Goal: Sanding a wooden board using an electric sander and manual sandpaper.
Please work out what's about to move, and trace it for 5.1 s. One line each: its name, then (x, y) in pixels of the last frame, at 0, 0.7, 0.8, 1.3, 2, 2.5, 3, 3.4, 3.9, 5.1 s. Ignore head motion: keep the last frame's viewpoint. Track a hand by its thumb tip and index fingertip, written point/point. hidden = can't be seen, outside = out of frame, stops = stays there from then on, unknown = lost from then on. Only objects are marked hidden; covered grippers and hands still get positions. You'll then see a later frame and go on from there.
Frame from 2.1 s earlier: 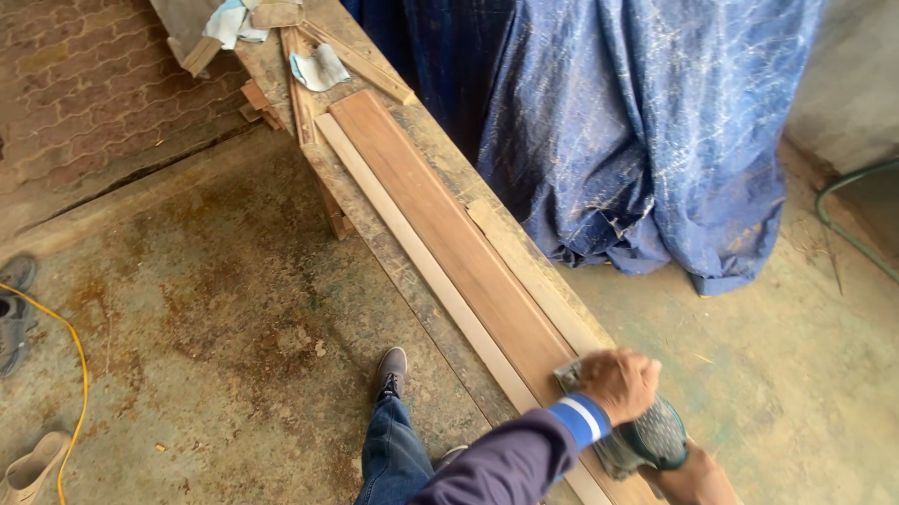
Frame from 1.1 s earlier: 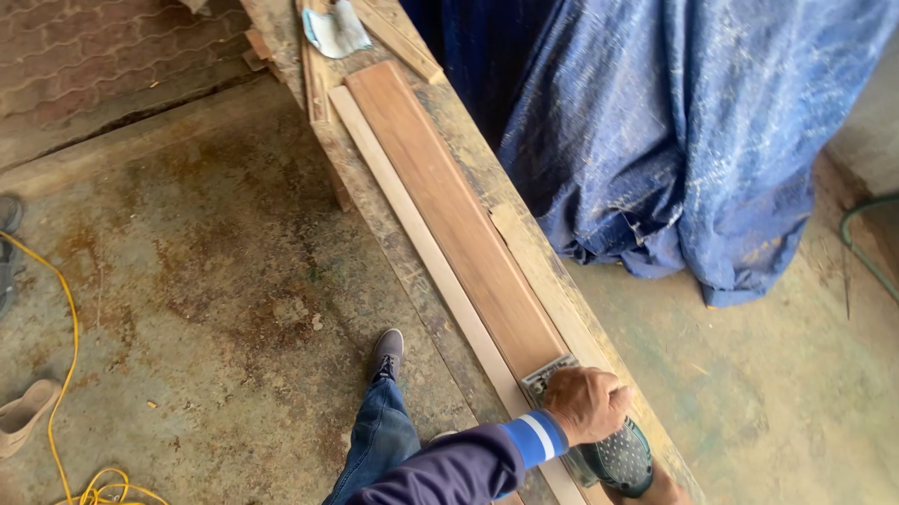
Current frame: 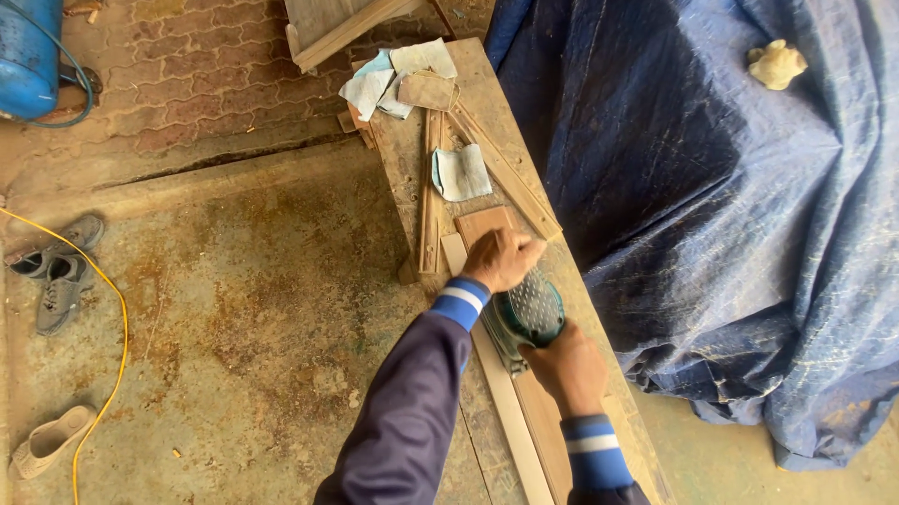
teal electric sander: (524, 309) (537, 283) (551, 313) outside outside outside outside outside outside outside
left hand: (542, 241)/(522, 264) (553, 210)/(536, 230) (569, 239)/(551, 257) (656, 430)/(635, 437) outside outside outside outside outside outside
right hand: (523, 346)/(552, 330) (535, 319)/(560, 307) (548, 348)/(575, 337) outside outside outside outside outside outside outside

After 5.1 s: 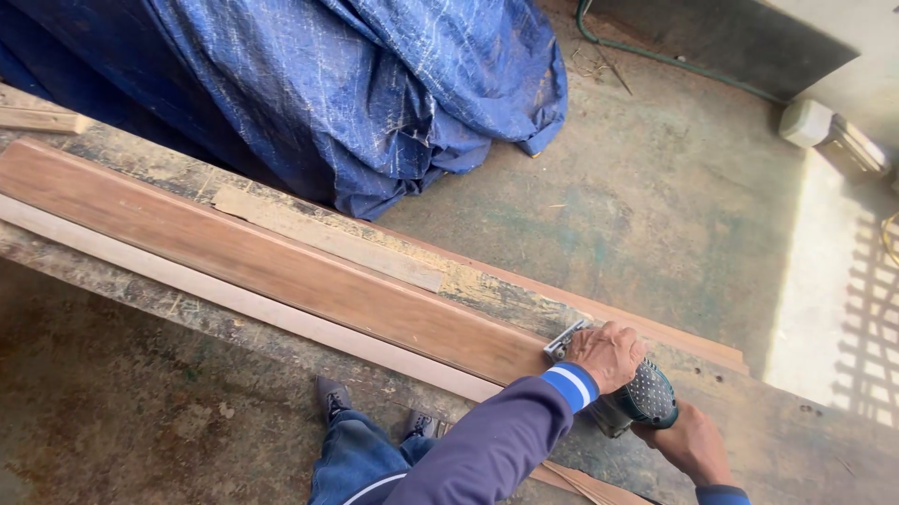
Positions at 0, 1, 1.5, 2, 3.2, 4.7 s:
teal electric sander: (632, 390) hidden hidden hidden hidden outside
blue-white sandpaper sheet: outside outside outside outside (79, 250) (244, 335)
worn brown sandpaper piece: outside outside outside outside outside (203, 336)
left hand: (645, 343)/(631, 343) (306, 384)/(314, 387) (226, 395)/(235, 394) (55, 404)/(68, 400) outside (199, 341)/(235, 343)

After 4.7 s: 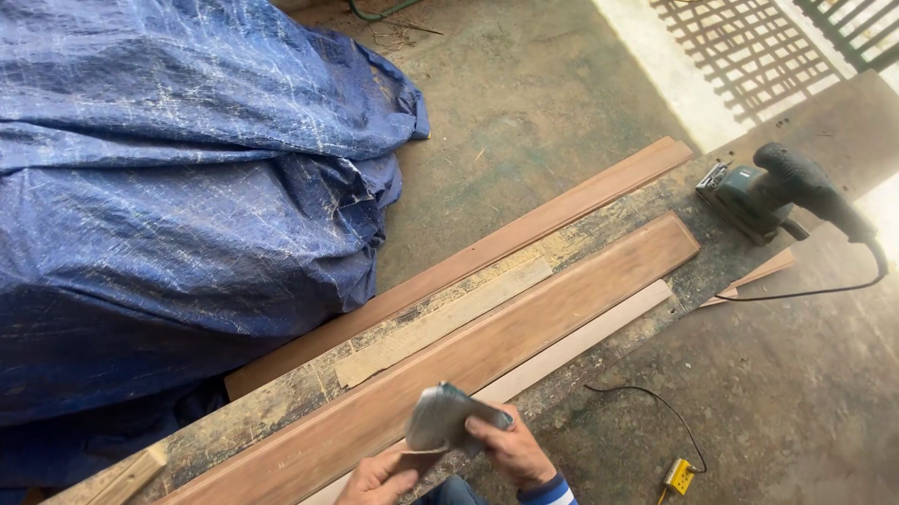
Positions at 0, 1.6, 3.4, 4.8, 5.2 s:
blue-white sandpaper sheet: (449, 418) (540, 343) (578, 288) (606, 252) (541, 291)
worn brown sandpaper piece: (414, 460) (421, 410) hidden hidden hidden
left hand: (403, 476)/(424, 449) (420, 430)/(425, 407) unknown
right hand: (481, 426)/(466, 415) (545, 358)/(536, 339) (581, 295)/(574, 280) (616, 263)/(600, 252) (543, 298)/(535, 283)

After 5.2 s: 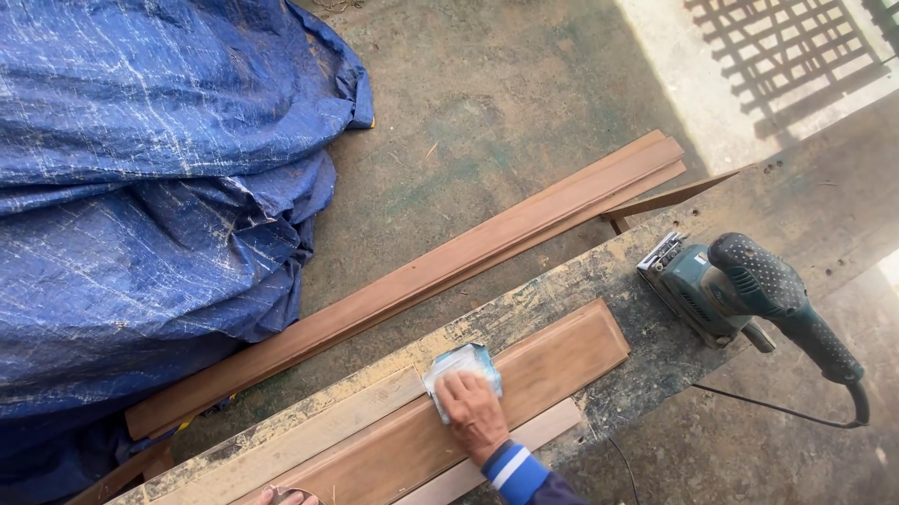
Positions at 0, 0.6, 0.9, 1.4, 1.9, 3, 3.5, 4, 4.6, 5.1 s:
blue-white sandpaper sheet: (462, 377) (538, 346) (474, 382) (460, 399) (472, 399) (459, 416) (582, 315) (493, 403) (550, 363) (571, 382)
right hand: (461, 390)/(452, 373) (533, 359)/(522, 350) (473, 398)/(460, 392) (453, 419)/(440, 405) (468, 420)/(452, 404) (455, 434)/(432, 419) (588, 335)/(569, 320) (497, 431)/(480, 410) (542, 381)/(539, 357) (555, 391)/(558, 371)

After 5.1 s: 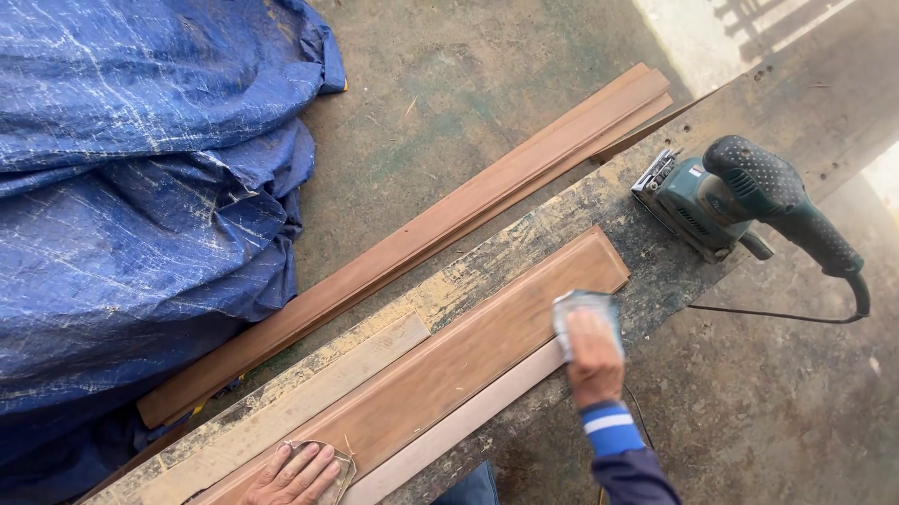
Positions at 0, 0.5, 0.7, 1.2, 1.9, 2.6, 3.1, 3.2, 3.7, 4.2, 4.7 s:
blue-white sandpaper sheet: (587, 320) (585, 313) (618, 277) (677, 329) (691, 350) (677, 367) (668, 356) (657, 374) (627, 368) (636, 366) (488, 368)
worn brown sandpaper piece: (323, 470) (478, 372) (571, 307) (595, 288) (594, 293) (532, 329) (494, 367) (460, 399) (455, 381) (559, 316) (331, 460)
left hand: (324, 485)/(334, 460) (482, 402)/(498, 363) (566, 336)/(580, 300) (593, 314)/(607, 283) (597, 318)/(608, 287) (530, 353)/(551, 318) (490, 397)/(506, 356) (462, 427)/(480, 386) (430, 409)/(469, 370) (549, 346)/(569, 315) (321, 494)/(345, 454)
right hand: (572, 330)/(574, 310) (577, 323)/(574, 302) (619, 304)/(609, 271) (674, 346)/(678, 321) (688, 368)/(695, 343) (675, 385)/(679, 363) (664, 376)/(669, 351) (653, 392)/(657, 367) (623, 385)/(629, 359) (634, 379)/(639, 359) (479, 391)/(478, 367)

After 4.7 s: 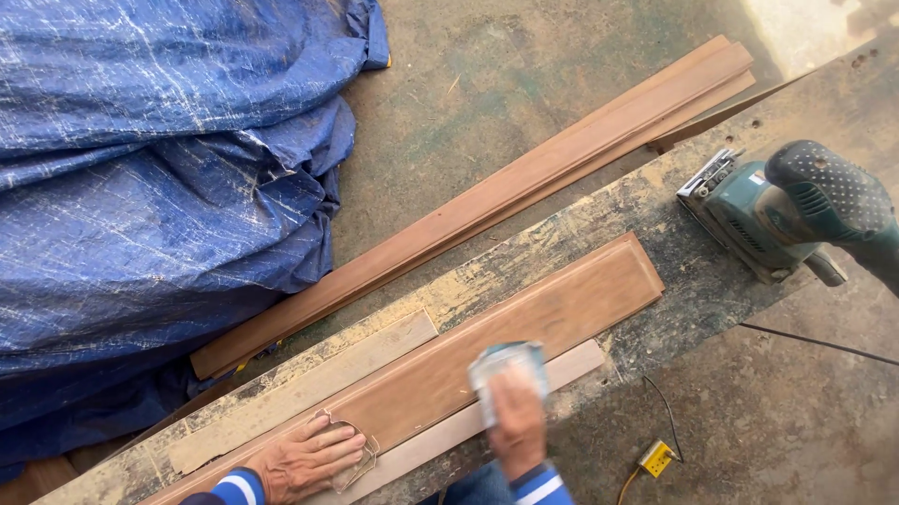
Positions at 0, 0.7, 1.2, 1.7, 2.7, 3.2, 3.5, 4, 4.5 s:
blue-white sandpaper sheet: (507, 376) (504, 388) (497, 393) (637, 332) (705, 397) (698, 391) (697, 388) (697, 408) (702, 413)
worn brown sandpaper piece: (348, 453) (344, 444) (321, 437) (392, 408) (543, 346) (570, 335) (616, 312) (653, 278) (468, 384)
wide reddish wooden board: (393, 401) (393, 401) (393, 401) (393, 401) (393, 401) (417, 382) (452, 369) (458, 362) (458, 362)
left hand: (337, 484)/(361, 449) (328, 472)/(352, 454) (338, 465)/(363, 453) (376, 450)/(405, 434) (541, 363)/(570, 332) (563, 364)/(589, 328) (616, 341)/(635, 305) (648, 307)/(676, 270) (468, 414)/(484, 379)
right hand: (496, 399)/(497, 374) (500, 408)/(491, 389) (487, 416)/(482, 399) (634, 352)/(635, 335) (709, 410)/(710, 399) (704, 408)/(705, 395) (701, 404)/(701, 390) (703, 425)/(704, 412) (707, 428)/(707, 417)

